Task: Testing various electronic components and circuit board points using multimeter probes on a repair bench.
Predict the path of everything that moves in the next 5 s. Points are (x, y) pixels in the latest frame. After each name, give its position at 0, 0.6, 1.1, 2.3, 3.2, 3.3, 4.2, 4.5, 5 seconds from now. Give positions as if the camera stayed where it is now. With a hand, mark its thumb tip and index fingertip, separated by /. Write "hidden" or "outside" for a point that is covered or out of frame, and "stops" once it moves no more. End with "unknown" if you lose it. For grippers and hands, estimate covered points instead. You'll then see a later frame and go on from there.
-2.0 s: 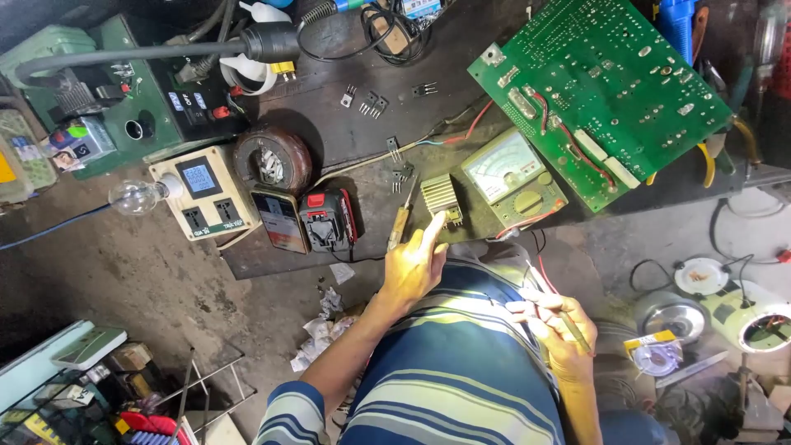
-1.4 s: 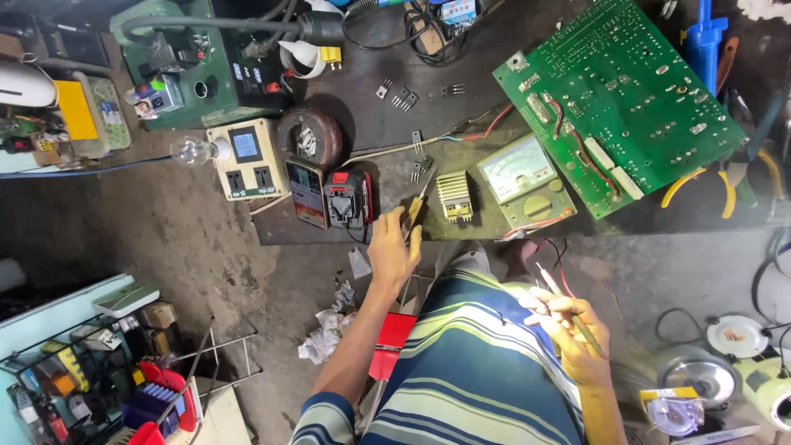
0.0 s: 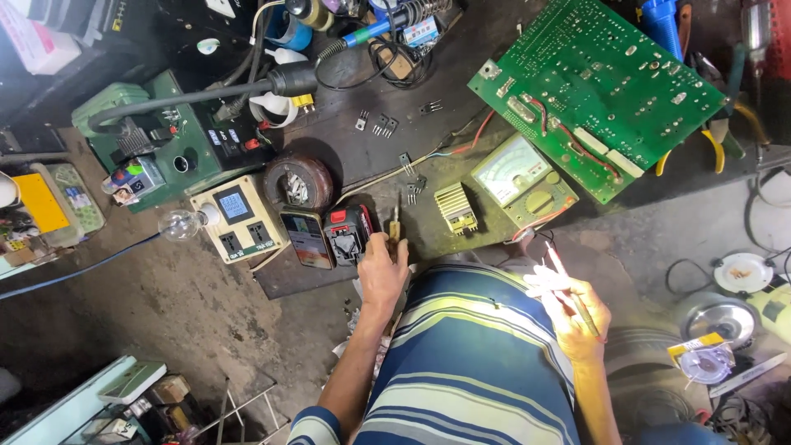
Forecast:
black three-legged transistor: (407, 163) (407, 163) (407, 163) (481, 284) (478, 285) (479, 287) (478, 295) stops
multimeter probe with red lead: (573, 290) (587, 303) (583, 311) (555, 294) (543, 305) (542, 306) (539, 305) (566, 326) (550, 348)
multimeter probe with black lead: hidden hidden hidden (517, 298) (510, 303) (509, 304) (514, 297) (524, 282) (526, 281)
left hand: (402, 244)/(387, 244) (412, 209)/(409, 204) (413, 182)/(418, 176) (478, 286)/(482, 271) (478, 294)/(483, 268) (476, 294)/(482, 274) (481, 294)/(481, 288) (483, 286)/(478, 275) (487, 285)/(478, 277)
right hand: (544, 295)/(551, 284) (559, 304)/(565, 303) (555, 308)/(561, 305) (505, 303)/(536, 297) (501, 303)/(520, 310) (500, 302)/(518, 309) (511, 297)/(523, 303) (530, 322)/(535, 320) (518, 335)/(512, 328)

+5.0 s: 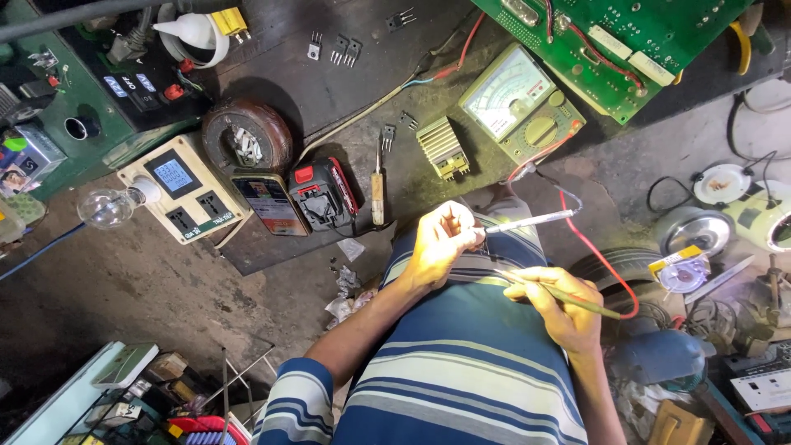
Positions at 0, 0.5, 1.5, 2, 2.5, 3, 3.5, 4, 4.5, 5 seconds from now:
black three-legged transistor: (481, 242) (486, 245) (488, 245) (488, 243) (487, 242) (486, 244) (489, 243) (495, 244) (503, 248) (496, 246)
multimeter probe with red lead: (562, 294) (552, 277) (547, 274) (548, 272) (550, 272) (553, 271) (571, 262) (570, 241) (569, 240) (557, 234)
multimeter probe with black lead: (529, 222) (535, 227) (535, 227) (535, 225) (535, 225) (535, 225) (537, 222) (547, 230) (558, 233) (559, 228)
left hand: (485, 232)/(475, 225) (491, 235)/(478, 228) (494, 237)/(477, 232) (493, 237)/(478, 230) (492, 236)/(476, 229) (490, 236)/(475, 231) (489, 233)/(475, 228) (493, 241)/(489, 223) (504, 250)/(502, 232) (498, 240)/(494, 225)
right hand: (526, 285)/(518, 277) (517, 264)/(511, 261) (513, 260)/(509, 258) (515, 256)/(510, 256) (511, 256)/(508, 260) (517, 254)/(511, 256) (556, 247)/(535, 256) (554, 230)/(547, 224) (549, 229)/(546, 226) (524, 238)/(536, 231)

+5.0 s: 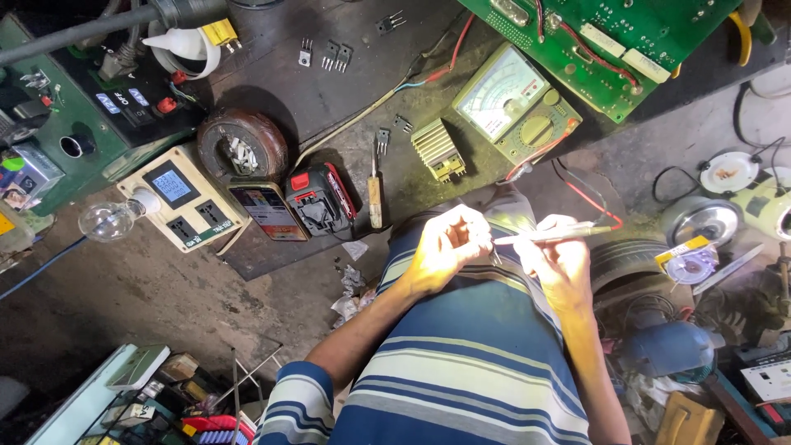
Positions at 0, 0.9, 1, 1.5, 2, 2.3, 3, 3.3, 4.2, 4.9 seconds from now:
multimeter probe with red lead: (554, 235) (538, 219) (538, 219) (540, 219) (540, 219) (539, 216) (537, 216) (537, 215) (551, 216) (563, 219)
multimeter probe with black lead: (556, 229) (541, 253) (541, 252) (545, 251) (547, 248) (546, 254) (534, 253) (552, 253) (548, 246) (549, 244)
left hand: (494, 243)/(489, 229) (488, 238)/(475, 228) (488, 238)/(475, 228) (491, 239)/(476, 231) (491, 238)/(474, 231) (490, 236)/(474, 229) (489, 236)/(474, 228) (487, 234)/(471, 227) (493, 242)/(483, 230) (499, 249)/(496, 227)
right hand: (521, 240)/(533, 233) (533, 244)/(517, 262) (531, 245)/(516, 266) (539, 242)/(523, 253) (539, 238)/(526, 247) (533, 245)/(520, 255) (522, 249)/(512, 266) (541, 245)/(526, 255) (551, 236)/(533, 242) (545, 232)/(534, 240)

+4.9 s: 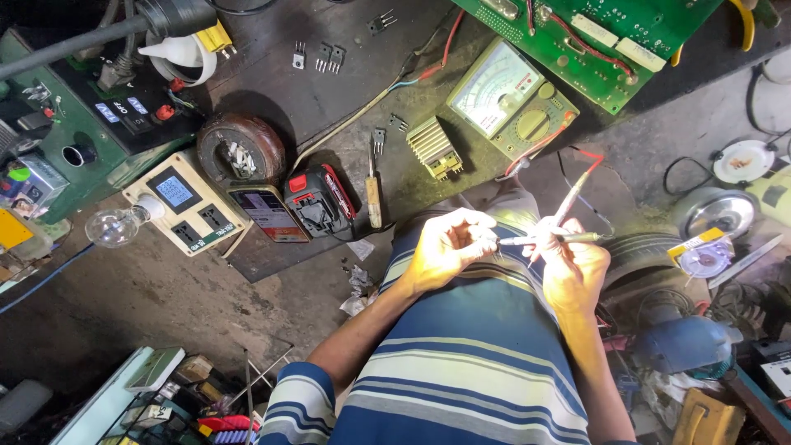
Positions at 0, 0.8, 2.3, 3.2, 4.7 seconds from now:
multimeter probe with red lead: (561, 214) (567, 233) (563, 246) (570, 242) (556, 231)
multimeter probe with black lead: (548, 240) (530, 210) (531, 214) (531, 212) (555, 232)
left hand: (497, 246)/(493, 224) (484, 232)/(472, 224) (487, 238)/(471, 230) (489, 238)/(469, 228) (497, 242)/(489, 229)
right hand: (542, 227)/(532, 236) (542, 245)/(554, 221) (518, 239)/(532, 239) (533, 238)/(538, 238) (532, 228)/(530, 224)

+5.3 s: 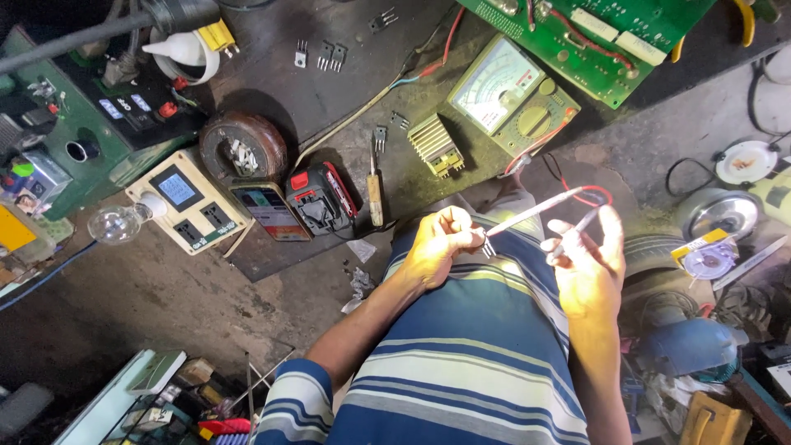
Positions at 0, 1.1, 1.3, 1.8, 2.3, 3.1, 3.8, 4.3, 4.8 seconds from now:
multimeter probe with red lead: (531, 213) (542, 208) (542, 207) (541, 205) stops
multimeter probe with black lead: (572, 234) (551, 232) (551, 231) (553, 232) (546, 232) (553, 230) (552, 226) (566, 227) (559, 230)
right hand: (571, 233)/(602, 207) (518, 235)/(591, 214) (516, 236)/(588, 215) (512, 233)/(583, 214) (505, 233)/(578, 210) (514, 231)/(582, 208) (516, 231)/(591, 206) (529, 228)/(593, 210) (553, 224)/(545, 222)

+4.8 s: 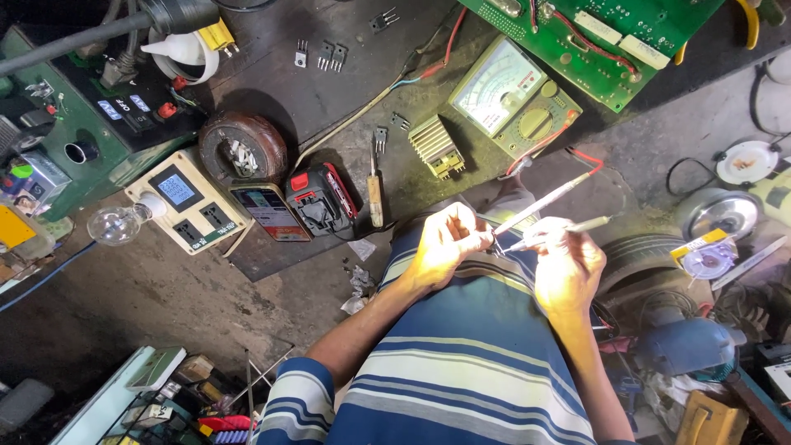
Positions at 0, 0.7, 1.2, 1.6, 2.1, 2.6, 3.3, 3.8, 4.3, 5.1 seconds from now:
multimeter probe with black lead: (559, 234) (536, 253) (565, 244) (559, 244) stops
right hand: (553, 227)/(545, 226) (511, 244)/(520, 247) (543, 230)/(540, 233) (537, 233)/(534, 233) (537, 232)/(534, 233) (537, 231)/(533, 234) (524, 235)/(526, 238) (525, 235)/(527, 238) (537, 228)/(534, 229) (566, 236)/(557, 246)

